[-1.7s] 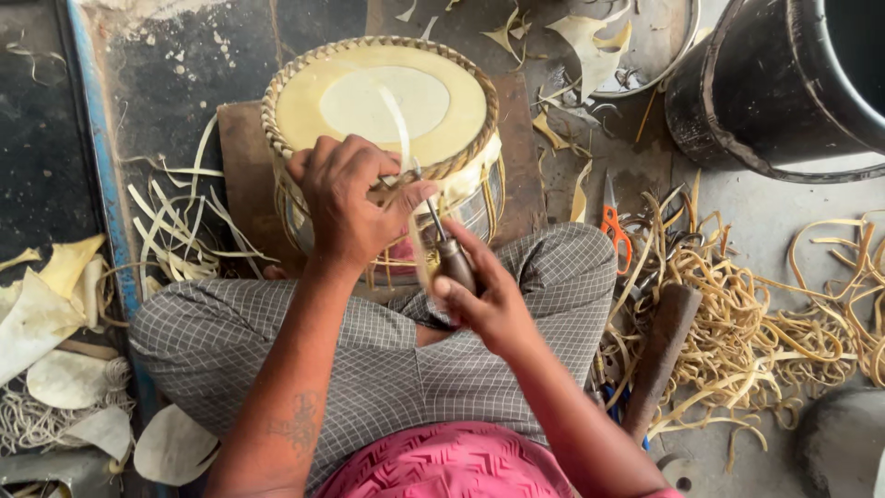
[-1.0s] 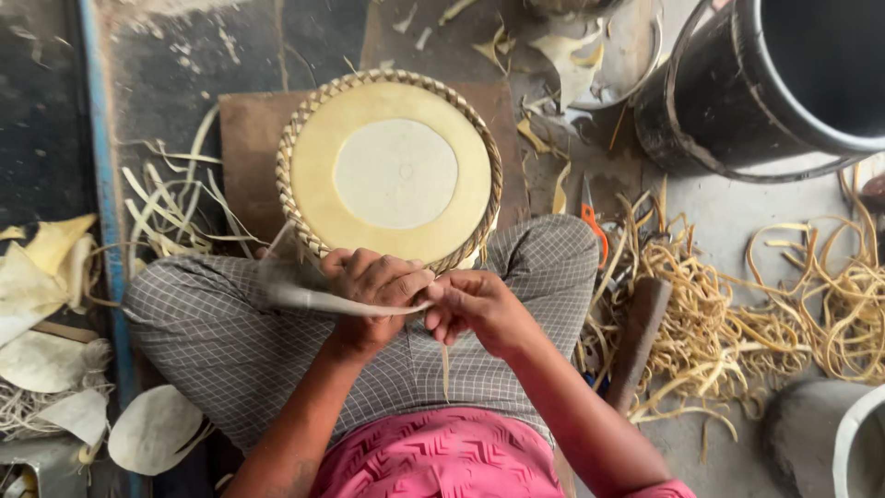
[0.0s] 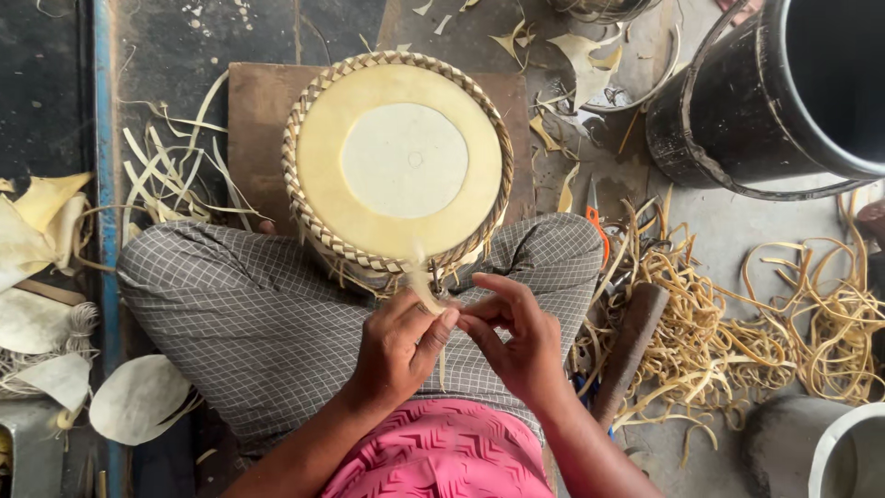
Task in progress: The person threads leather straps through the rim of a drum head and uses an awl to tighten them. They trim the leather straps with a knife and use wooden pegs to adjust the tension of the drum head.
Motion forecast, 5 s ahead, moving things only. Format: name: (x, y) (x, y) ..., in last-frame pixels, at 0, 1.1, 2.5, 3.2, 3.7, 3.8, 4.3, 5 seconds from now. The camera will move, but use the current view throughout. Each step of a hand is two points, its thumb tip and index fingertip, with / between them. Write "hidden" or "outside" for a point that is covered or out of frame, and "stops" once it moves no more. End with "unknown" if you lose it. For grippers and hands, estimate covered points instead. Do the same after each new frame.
drum with braided rim: (398, 166) (398, 166) (398, 166) (394, 146) (425, 148) (415, 148) (396, 155) (387, 161)
wooden-handled awl: (441, 288) (441, 288) (441, 288) (455, 290) (491, 342) (515, 377) (458, 377) (455, 334)
pale leather lacing strap: (423, 288) (412, 263) (374, 257) (404, 171) (466, 291) (474, 280) (435, 272) (434, 288)
left hand: (454, 310)/(453, 298) (453, 292)/(455, 291) (420, 259)/(408, 257) (440, 224)/(422, 214) (468, 240)/(468, 242) (456, 232)/(458, 238) (416, 284)/(412, 278) (419, 280)/(439, 264)
right hand: (462, 319)/(478, 274) (452, 353)/(426, 356) (474, 295)/(468, 300) (440, 318)/(449, 281) (489, 377)/(494, 335) (506, 408)/(513, 371) (461, 382)/(461, 362) (439, 293)/(453, 286)

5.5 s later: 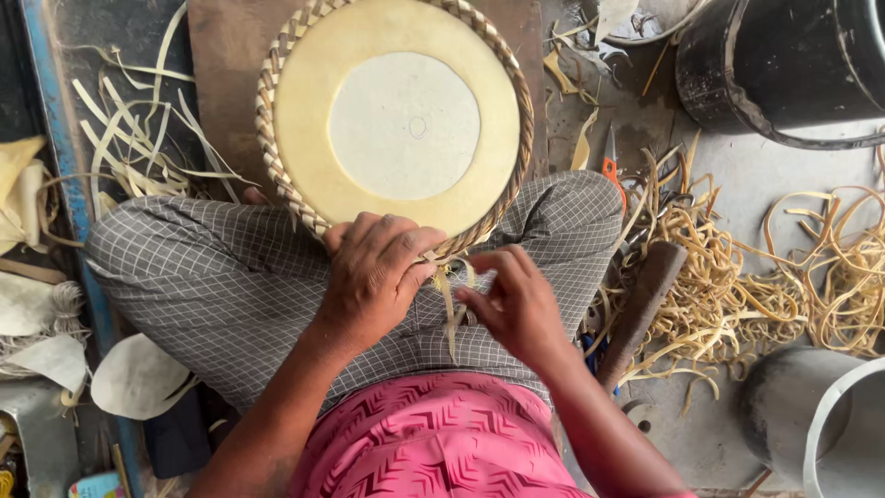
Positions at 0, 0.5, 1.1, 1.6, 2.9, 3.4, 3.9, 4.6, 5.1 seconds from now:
wooden-handled awl: (470, 314) (482, 314) (495, 314) (613, 224) (423, 171) stops
pale leather lacing strap: (465, 274) (457, 304) (456, 299) (456, 299) (456, 299) (436, 276) (445, 339) stops
pale leather lacing strap: (449, 321) (449, 321) (449, 321) (449, 321) (449, 321) (412, 290) (391, 325) (414, 285) (399, 317)
left hand: (430, 267)/(438, 235) (430, 258)/(436, 226) (420, 267)/(426, 234) (405, 232)/(402, 210) (361, 270)/(360, 262) (410, 297)/(407, 297) (386, 297)/(399, 294) (424, 313)/(433, 307) (402, 312)/(431, 295)
right hand: (460, 295)/(474, 270) (443, 265)/(458, 258) (510, 322)/(503, 290) (664, 211)/(665, 154) (455, 203)/(475, 182) (417, 312)/(419, 304) (462, 306)/(466, 301) (410, 336)/(397, 324) (443, 330)/(438, 323)

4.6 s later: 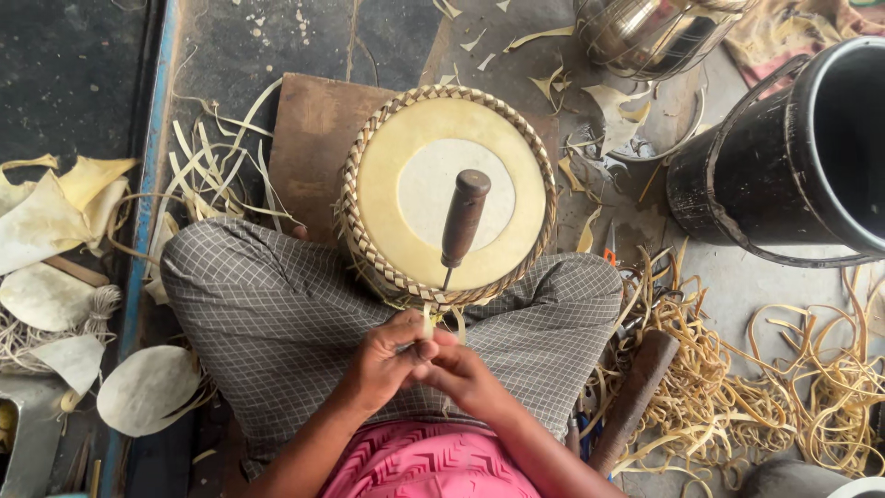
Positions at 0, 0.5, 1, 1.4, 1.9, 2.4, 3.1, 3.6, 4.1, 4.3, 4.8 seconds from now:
wooden-handled awl: (462, 224) (462, 224) (462, 224) (462, 224) (446, 208) (445, 206) (471, 234) (670, 133) (472, 385) stops
pale leather lacing strap: (427, 326) (410, 355) (429, 350) (410, 347) (406, 346) (394, 347) (417, 334) (439, 324) (462, 314) (478, 287) (522, 295)
left hand: (438, 350)/(445, 347) (419, 346)/(444, 336) (432, 347)/(437, 340) (419, 319)/(422, 310) (420, 316)/(421, 315) (427, 319)/(427, 315) (424, 312)/(396, 305) (435, 310)/(437, 305) (433, 302)/(440, 287) (435, 302)/(442, 285) (443, 298)/(430, 295)
right hand: (418, 373)/(406, 362) (450, 372)/(445, 365) (454, 348)/(460, 325) (442, 207)/(479, 144) (427, 187)/(441, 152) (426, 186)/(440, 152) (469, 205)/(465, 177) (687, 149)/(640, 141) (477, 347)/(482, 323) (474, 280)/(476, 269) (453, 274)/(448, 273)

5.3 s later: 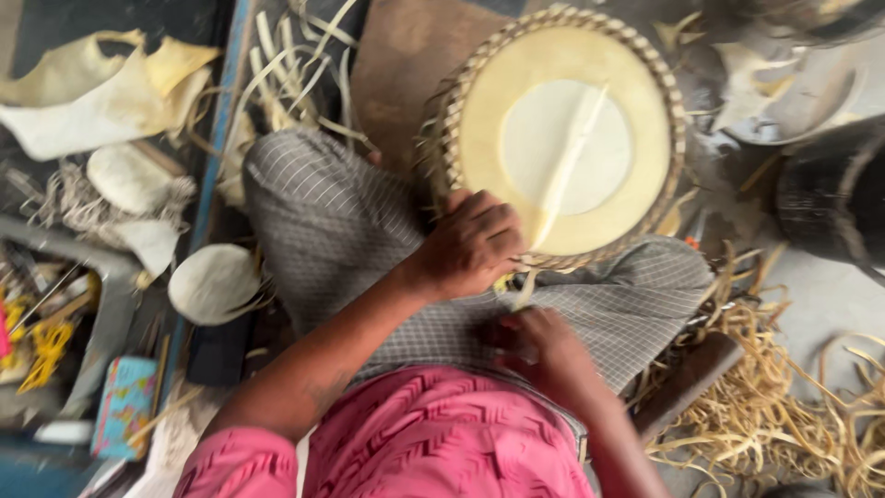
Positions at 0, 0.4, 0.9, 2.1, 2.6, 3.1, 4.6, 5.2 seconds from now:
wooden-handled awl: (509, 336) (725, 302) (676, 173) (579, 187) stops
pale leather lacing strap: (526, 292) (526, 292) (526, 292) (509, 278) (513, 309) (504, 294) (488, 291) (493, 295)
left hand: (515, 265)/(516, 248) (515, 274)/(513, 257) (504, 260)/(504, 243) (513, 283)/(496, 275) (506, 270)/(509, 275) (517, 303)/(515, 290) (493, 270)/(494, 266) (499, 273)/(503, 271)
right hand: (507, 353)/(517, 329) (711, 308)/(716, 279) (750, 175)/(737, 144) (487, 325)/(483, 324) (547, 315)/(546, 310) (523, 311)/(524, 299) (472, 341)/(480, 332) (517, 280)/(524, 265)

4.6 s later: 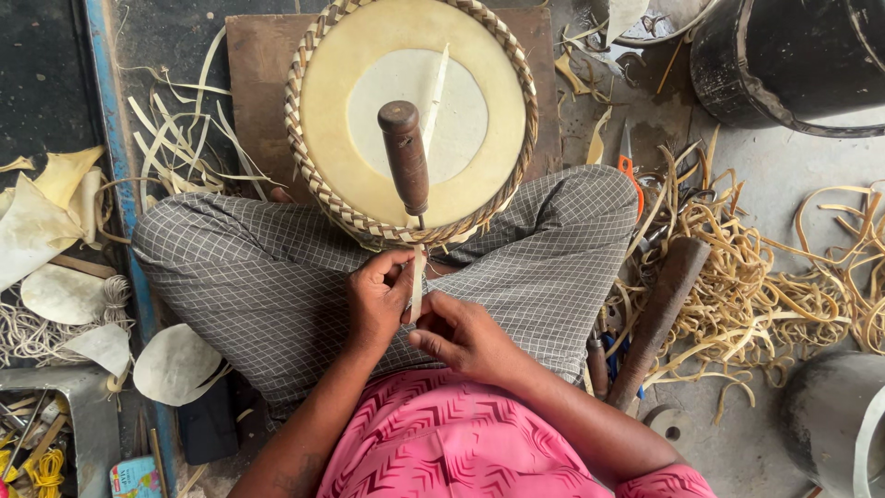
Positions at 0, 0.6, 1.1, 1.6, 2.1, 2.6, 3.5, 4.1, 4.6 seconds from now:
wooden-handled awl: (407, 163) (407, 163) (407, 163) (437, 165) (426, 149) (520, 266) (489, 302) stops
pale leather lacing strap: (416, 284) (420, 286) (422, 282) (427, 274) (428, 281) (481, 249) (554, 152) (511, 256) (441, 135)
left hand: (417, 261)/(419, 256) (421, 262)/(426, 258) (422, 264)/(420, 261) (425, 259)/(397, 254) (433, 246)/(424, 230) (435, 245)/(427, 229) (425, 234)/(423, 215) (439, 237)/(428, 238) (439, 228)/(429, 230)
right hand: (412, 337)/(419, 325) (435, 263)/(434, 247) (442, 247)/(451, 240) (435, 127)/(440, 83) (440, 110)/(429, 57) (502, 288)/(510, 234) (484, 182)/(498, 173) (451, 213)/(456, 210) (546, 240)/(525, 248)

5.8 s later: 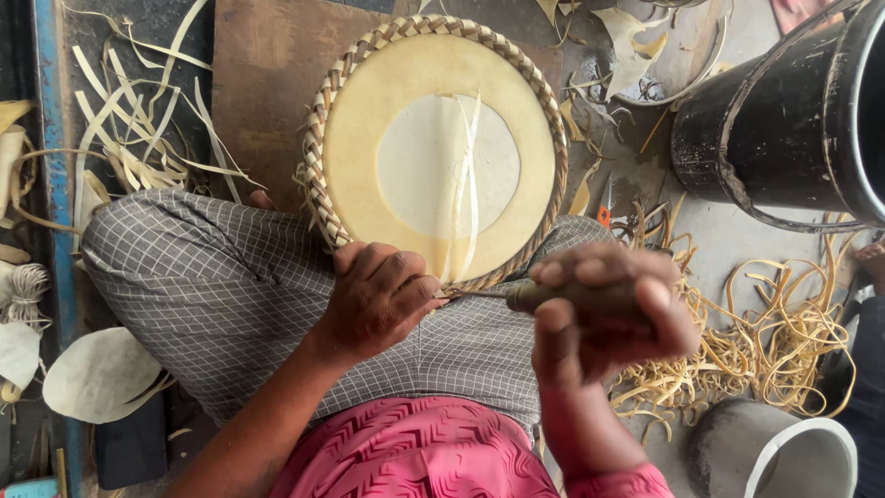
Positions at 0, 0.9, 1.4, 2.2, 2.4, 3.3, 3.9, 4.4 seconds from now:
wooden-handled awl: (574, 297) (504, 363) (468, 364) (477, 411) (477, 411) (477, 411) (476, 401) (476, 403)
pale leather lacing strap: (462, 177) (462, 177) (462, 177) (511, 325) (497, 341) hidden hidden hidden
left hand: (442, 301)/(436, 286) (442, 302)/(444, 283) (451, 292)/(446, 270) (504, 320)/(501, 308) (484, 304)/(484, 296) (453, 268)/(429, 275) (447, 279)/(430, 283) (446, 266)/(435, 271)
right hand: (553, 296)/(646, 304) (504, 385)/(505, 330) (481, 362)/(473, 312) (517, 326)/(500, 319) (503, 359)/(491, 347) (500, 332)/(507, 302) (454, 359)/(440, 331) (451, 359)/(440, 329)

